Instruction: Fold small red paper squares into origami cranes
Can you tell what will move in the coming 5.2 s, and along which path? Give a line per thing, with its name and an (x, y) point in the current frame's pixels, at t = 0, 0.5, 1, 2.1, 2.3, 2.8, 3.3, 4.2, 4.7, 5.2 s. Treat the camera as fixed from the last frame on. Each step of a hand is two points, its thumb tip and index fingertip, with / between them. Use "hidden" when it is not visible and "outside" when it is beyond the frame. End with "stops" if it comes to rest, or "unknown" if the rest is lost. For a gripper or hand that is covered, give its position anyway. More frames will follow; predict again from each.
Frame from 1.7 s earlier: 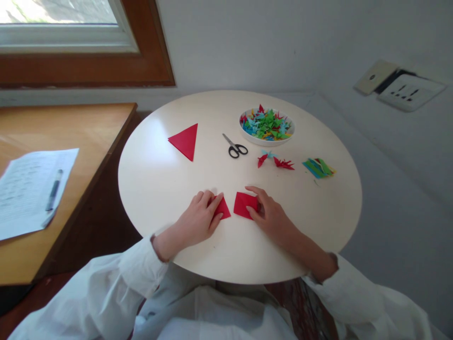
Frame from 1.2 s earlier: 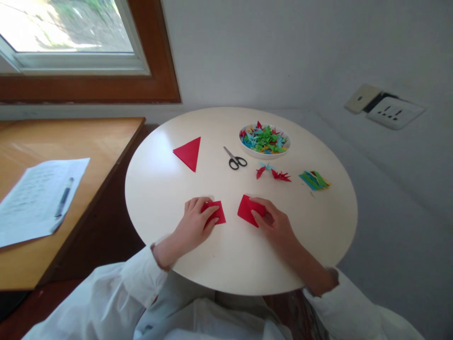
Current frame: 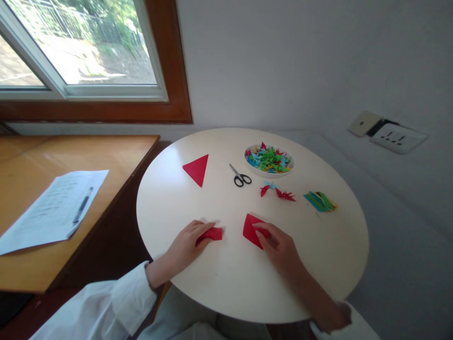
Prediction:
small red paper square: (212, 233) (201, 170) (200, 174) stops
small red paper square: (255, 230) (256, 230) (254, 213) (245, 192) (245, 192) (245, 193) (243, 195) stops
left hand: (210, 237)/(216, 224) (203, 173)/(204, 168) (218, 186)/(225, 176) (243, 197)/(242, 200) (243, 198)/(243, 201) (243, 197)/(239, 202) (245, 195)/(240, 192) (246, 195)/(245, 199) (245, 194)/(242, 198) (244, 194)/(241, 199)
right hand: (259, 232)/(252, 227) (261, 231)/(253, 228) (260, 219)/(252, 211) (250, 197)/(246, 195) (250, 196)/(248, 194) (249, 193)/(246, 195) (248, 198)/(248, 201) (246, 200)/(248, 199) (247, 195)/(251, 190) (251, 192)/(255, 189)

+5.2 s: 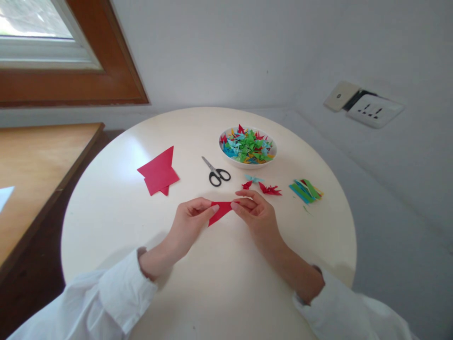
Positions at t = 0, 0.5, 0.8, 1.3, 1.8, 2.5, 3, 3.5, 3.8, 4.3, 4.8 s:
left hand: (221, 207)/(218, 213) (221, 207)/(218, 214) (222, 211)/(219, 217) (220, 207)/(218, 212) (220, 207)/(221, 209) (220, 210)/(220, 211) (223, 209)/(220, 215) (221, 206)/(215, 207) (218, 202)/(212, 201) (221, 210)/(216, 207) (221, 209)/(217, 207)
right hand: (230, 204)/(236, 195) (225, 207)/(227, 204) (226, 208)/(228, 212) (224, 211)/(225, 218) (222, 219)/(226, 229) (229, 211)/(230, 216) (231, 207)/(230, 215) (233, 205)/(232, 213) (233, 205)/(233, 216) (229, 208)/(230, 217) (226, 212)/(229, 221)

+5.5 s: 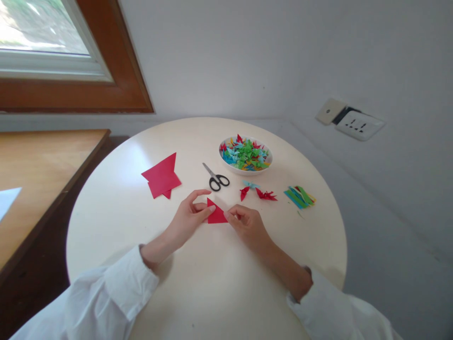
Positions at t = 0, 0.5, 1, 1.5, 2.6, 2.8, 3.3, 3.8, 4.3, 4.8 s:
left hand: (218, 206)/(213, 195) (223, 216)/(219, 201) (222, 213)/(216, 197) (220, 209)/(213, 197) (219, 209)/(215, 202) (219, 210)/(216, 206) (218, 206)/(221, 204) (207, 214)/(215, 210) (205, 218)/(222, 217) (211, 213)/(218, 210)
right hand: (226, 213)/(229, 224) (225, 213)/(227, 222) (226, 211)/(232, 222) (224, 213)/(228, 224) (227, 210)/(226, 219) (227, 211)/(227, 219) (225, 211)/(223, 219) (227, 213)/(224, 208) (231, 217)/(221, 215) (233, 213)/(226, 212)

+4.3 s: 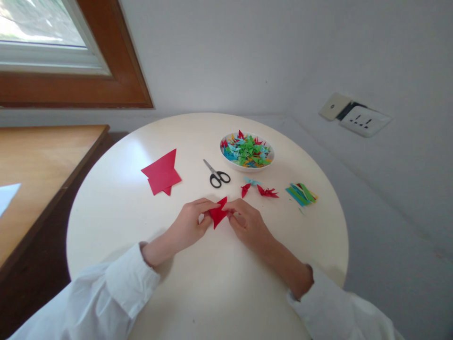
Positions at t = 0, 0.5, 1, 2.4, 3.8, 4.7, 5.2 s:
left hand: (206, 216)/(224, 214) (212, 210)/(219, 207) (216, 210)/(217, 211) (227, 216)/(226, 211) (224, 215)/(224, 210) (224, 217)/(220, 227) (227, 214)/(221, 222)
right hand: (232, 214)/(223, 212) (235, 210)/(227, 209) (229, 213)/(229, 212) (223, 214)/(227, 205) (224, 211)/(224, 201) (222, 212)/(222, 213) (223, 211)/(223, 214)

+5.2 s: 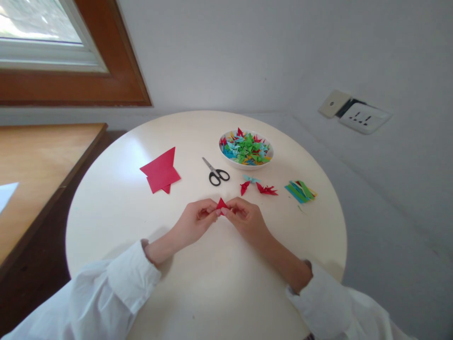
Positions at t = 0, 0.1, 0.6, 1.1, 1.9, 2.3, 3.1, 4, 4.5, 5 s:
left hand: (226, 212)/(220, 219) (226, 211)/(222, 217) (223, 209)/(220, 218) (225, 213)/(223, 220) (222, 207)/(220, 213) (222, 206)/(220, 215) (225, 209)/(218, 203) (221, 202)/(217, 201) (222, 209)/(219, 205) (221, 205)/(218, 207)
right hand: (222, 209)/(222, 212) (223, 209)/(222, 212) (222, 210)/(221, 214) (224, 206)/(225, 214) (224, 208)/(223, 213) (224, 208)/(224, 215) (227, 205)/(226, 212) (228, 203)/(235, 216) (228, 201)/(233, 212) (222, 211)/(223, 205)

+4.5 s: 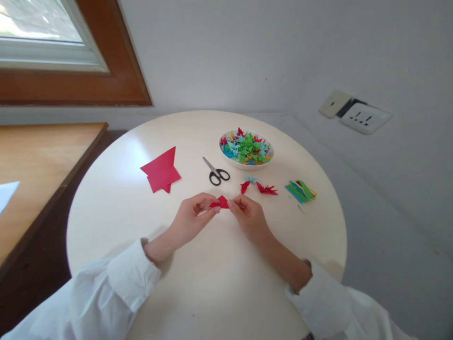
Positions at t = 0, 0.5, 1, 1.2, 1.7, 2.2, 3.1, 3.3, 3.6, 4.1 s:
right hand: (228, 201)/(234, 211) (222, 210)/(224, 205) (224, 209)/(224, 207) (226, 207)/(226, 207) (226, 205)/(226, 207) stops

